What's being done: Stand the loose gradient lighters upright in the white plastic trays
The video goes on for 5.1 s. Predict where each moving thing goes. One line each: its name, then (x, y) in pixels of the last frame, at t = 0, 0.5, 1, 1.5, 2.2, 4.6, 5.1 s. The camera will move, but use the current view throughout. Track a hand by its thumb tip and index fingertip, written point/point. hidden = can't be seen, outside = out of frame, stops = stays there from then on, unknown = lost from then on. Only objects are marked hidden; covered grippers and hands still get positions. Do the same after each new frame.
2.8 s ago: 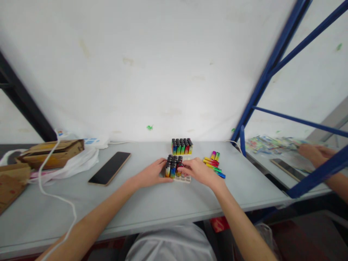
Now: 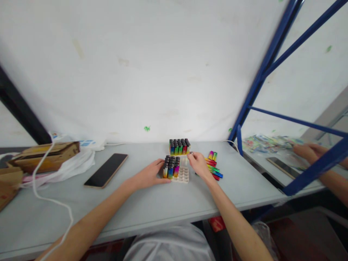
yellow gradient lighter: (191, 154) (190, 152) (180, 173) (178, 175) (174, 173) stops
right hand: (187, 153)/(192, 162) (184, 152)/(187, 158) (178, 171)/(186, 179) (175, 172)/(182, 179) (193, 163)/(194, 167) unknown

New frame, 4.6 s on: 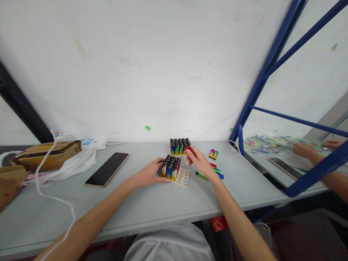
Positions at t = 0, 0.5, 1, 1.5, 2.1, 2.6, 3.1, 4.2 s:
magenta gradient lighter: (212, 153) (212, 153) (212, 153) (212, 153) (207, 155) (206, 154) (203, 148) (192, 152)

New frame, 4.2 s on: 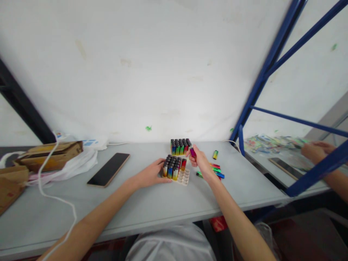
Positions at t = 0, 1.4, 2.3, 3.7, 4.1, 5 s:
magenta gradient lighter: (192, 152) (183, 169) stops
green gradient lighter: hidden hidden hidden (207, 156) (202, 150) (190, 162)
right hand: (190, 143)/(189, 157) (183, 164)/(185, 165) (181, 166)/(186, 168) (209, 156)/(210, 155) (202, 143)/(202, 144) unknown

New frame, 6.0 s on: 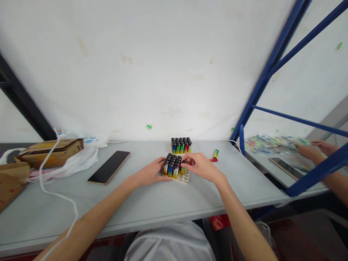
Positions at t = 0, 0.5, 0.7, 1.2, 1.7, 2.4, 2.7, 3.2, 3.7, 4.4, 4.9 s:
blue gradient lighter: (217, 173) (217, 173) (217, 173) (217, 173) (217, 173) (214, 152) (213, 146) (197, 151) (191, 148) (183, 170) (182, 171)
right hand: (181, 165)/(182, 164) (182, 166)/(181, 165) (183, 166)/(183, 167) (194, 157)/(193, 157) (221, 172)/(219, 170) (213, 151)/(215, 150) (211, 140)/(210, 141) (188, 146)/(194, 157) (186, 149)/(186, 155) (181, 168)/(183, 164) (179, 171)/(184, 169)

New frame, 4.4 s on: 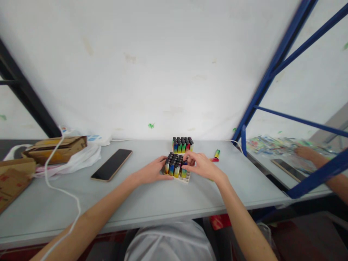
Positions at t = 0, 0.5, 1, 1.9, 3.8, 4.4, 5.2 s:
green gradient lighter: (217, 154) (217, 154) (217, 154) (224, 156) hidden (214, 159) (218, 162)
red gradient lighter: (214, 159) (214, 159) (214, 159) (214, 159) hidden hidden (214, 152)
right hand: (183, 167)/(184, 163) (181, 170)/(186, 168) (183, 169)/(190, 171) (225, 159)/(222, 158) unknown

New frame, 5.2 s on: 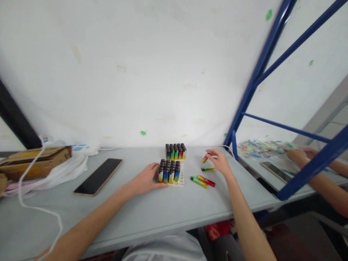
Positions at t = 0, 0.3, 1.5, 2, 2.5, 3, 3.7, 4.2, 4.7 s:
red gradient lighter: (206, 157) (201, 155) (189, 158) (192, 158) (187, 167) (181, 177) (179, 176) (176, 177) (176, 177)
right hand: (205, 155)/(206, 155) (202, 145)/(199, 147) (182, 154)/(187, 165) (184, 153)/(190, 164) unknown

